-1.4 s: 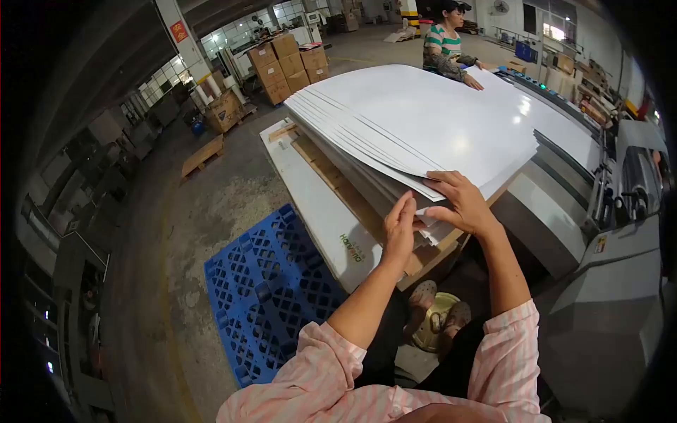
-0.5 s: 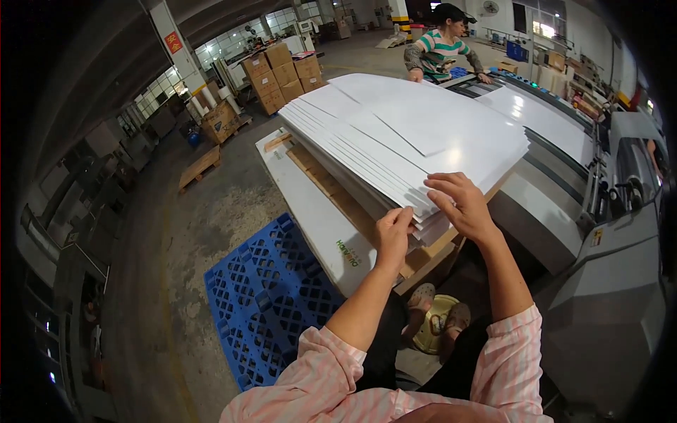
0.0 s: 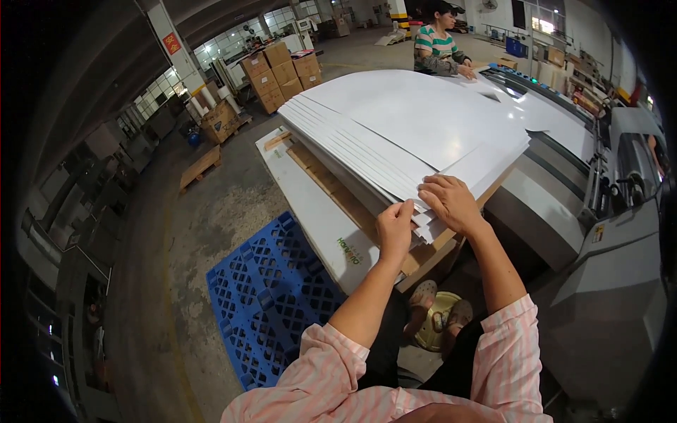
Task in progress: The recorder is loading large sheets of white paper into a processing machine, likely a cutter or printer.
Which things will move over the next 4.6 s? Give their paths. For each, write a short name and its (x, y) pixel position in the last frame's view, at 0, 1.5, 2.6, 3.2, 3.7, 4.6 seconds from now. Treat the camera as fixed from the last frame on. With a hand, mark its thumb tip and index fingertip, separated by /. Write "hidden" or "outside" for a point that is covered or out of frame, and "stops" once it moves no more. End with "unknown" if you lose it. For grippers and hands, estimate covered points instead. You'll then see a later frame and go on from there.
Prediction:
bunch of large white paper sheets: (404, 135) (440, 146) (432, 124) (438, 130) (429, 130) (430, 135)
left hand: (410, 200)/(415, 211) (410, 205)/(413, 199) (398, 166)/(403, 168) (405, 171)/(410, 171) (400, 176)/(405, 175) (401, 188)/(406, 189)
right hand: (425, 196)/(426, 189) (469, 208)/(468, 205) (501, 303)/(488, 312) (498, 293)/(490, 299) (497, 296)/(486, 301) (485, 291)/(476, 299)

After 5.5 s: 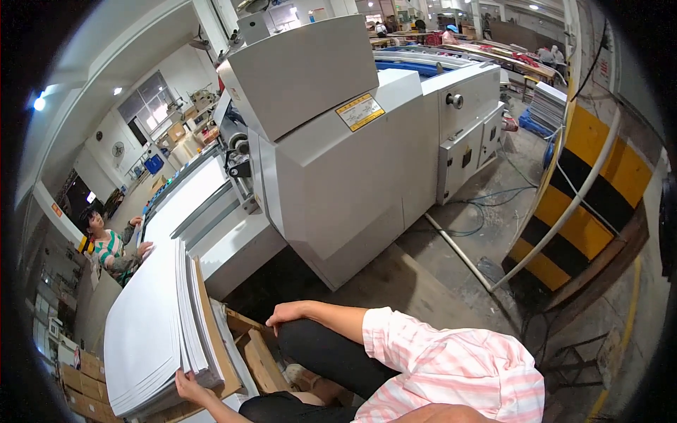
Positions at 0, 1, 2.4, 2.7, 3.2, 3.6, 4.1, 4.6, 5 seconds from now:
bunch of large white paper sheets: (146, 326) (144, 324) (139, 346) (141, 345) (136, 351) stops
left hand: (177, 371)/(179, 367) (178, 370)/(179, 366) (188, 368)/(189, 366) (186, 368)/(188, 366) (186, 367)/(189, 365) (183, 370)/(179, 363) (184, 374)/(182, 373) (183, 372)/(181, 372) (180, 371)/(177, 381)
right hand: (267, 325)/(277, 334) (272, 321)/(281, 328) (174, 341)/(170, 339) (179, 356)/(177, 352) (183, 358)/(180, 355) (180, 355)/(178, 354) (180, 363)/(178, 356) (184, 363)/(180, 354) (176, 352)/(172, 348)

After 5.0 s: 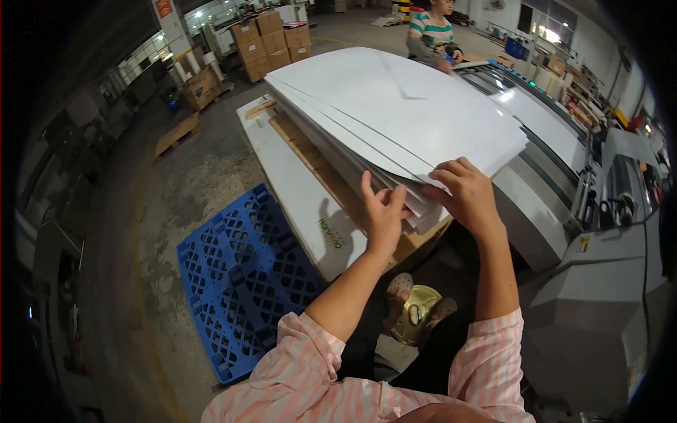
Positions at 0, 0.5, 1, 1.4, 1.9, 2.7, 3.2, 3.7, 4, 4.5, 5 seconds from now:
bunch of large white paper sheets: (397, 114) (413, 101) (398, 111) (411, 98) (403, 116) (403, 118) (400, 112) (413, 101) (401, 113) (411, 107) (406, 120)
left hand: (401, 187)/(376, 175) (409, 196)/(413, 201) (405, 190)/(409, 183) (414, 203)/(415, 195) (395, 189)/(377, 176) (398, 190)/(392, 178) (407, 196)/(412, 198) (415, 199)/(416, 211) (418, 203)/(419, 203) (416, 204)/(418, 192) (398, 195)/(384, 180)
right hand: (433, 187)/(437, 181) (461, 138)/(449, 138) (426, 189)/(421, 174) (453, 146)/(440, 151) (434, 195)/(416, 177) (425, 184)/(423, 184) (431, 181)/(435, 168) (444, 154)/(439, 155) (427, 185)/(424, 179) (450, 150)/(433, 157) (428, 189)/(419, 176)

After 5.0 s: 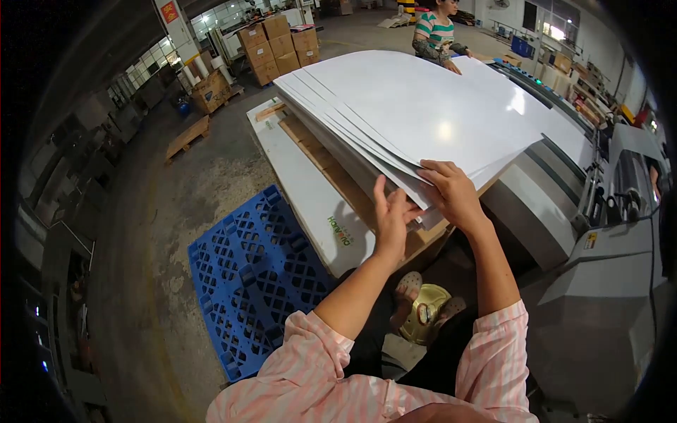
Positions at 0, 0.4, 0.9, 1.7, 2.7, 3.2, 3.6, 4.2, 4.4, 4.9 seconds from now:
bunch of large white paper sheets: (407, 118) (407, 116) (408, 117) (415, 107) (417, 108) (428, 116) (410, 116) (406, 112) (406, 113) (412, 102)
left hand: (401, 192)/(388, 178) (402, 186)/(401, 176) (404, 185)/(398, 176) (415, 198)/(419, 203) (414, 200)/(416, 191) (401, 195)/(394, 181) (403, 192)/(391, 177) (417, 194)/(421, 198) (414, 197)/(418, 197) (412, 198)/(411, 185)
right hand: (431, 185)/(421, 172) (436, 191)/(425, 177) (422, 182)/(426, 180) (461, 143)/(444, 148) (427, 166)/(422, 161) (416, 187)/(410, 178) (431, 187)/(418, 169) (432, 183)/(428, 169) (424, 186)/(422, 170) (451, 147)/(438, 148)

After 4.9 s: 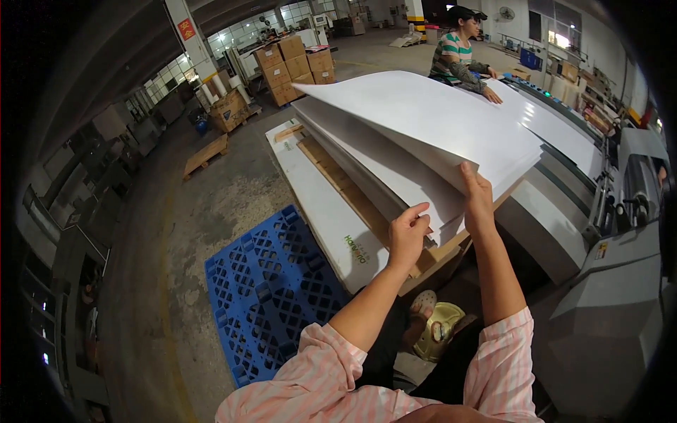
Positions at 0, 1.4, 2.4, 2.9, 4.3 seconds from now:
bunch of large white paper sheets: (425, 124) (424, 135) (420, 138) (418, 141) (410, 137)
left hand: (426, 216)/(426, 204) (434, 238)/(429, 221) (415, 209)/(408, 196) (418, 207)/(408, 200) (427, 213)/(427, 217)
right hand: (463, 166)/(450, 168) (444, 201)/(450, 194) (445, 210)/(431, 189) (439, 215)/(441, 209) (442, 199)/(439, 193)

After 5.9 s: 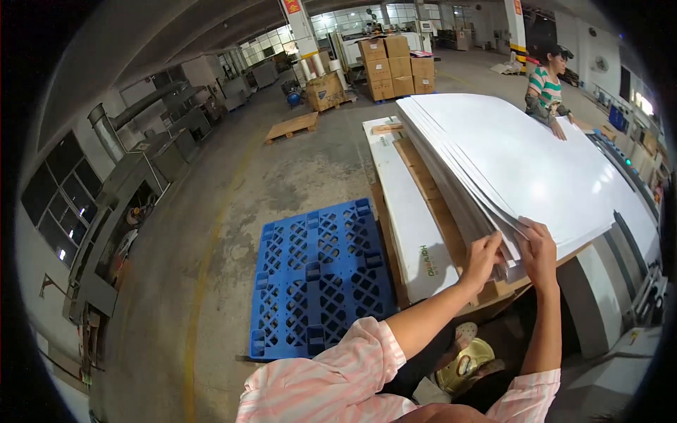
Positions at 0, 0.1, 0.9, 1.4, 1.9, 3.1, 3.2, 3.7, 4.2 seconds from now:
bunch of large white paper sheets: (508, 169) (509, 168) (505, 166) (503, 163) (520, 162) (517, 174) (518, 174) (514, 164) (527, 162)
right hand: (525, 236)/(523, 225) (526, 241)/(522, 225) (519, 243)/(524, 235) (529, 228)/(532, 221) (553, 209)/(543, 210) (521, 246)/(524, 246) (521, 245)/(524, 249) (534, 241)/(541, 226) (561, 211)/(548, 211)

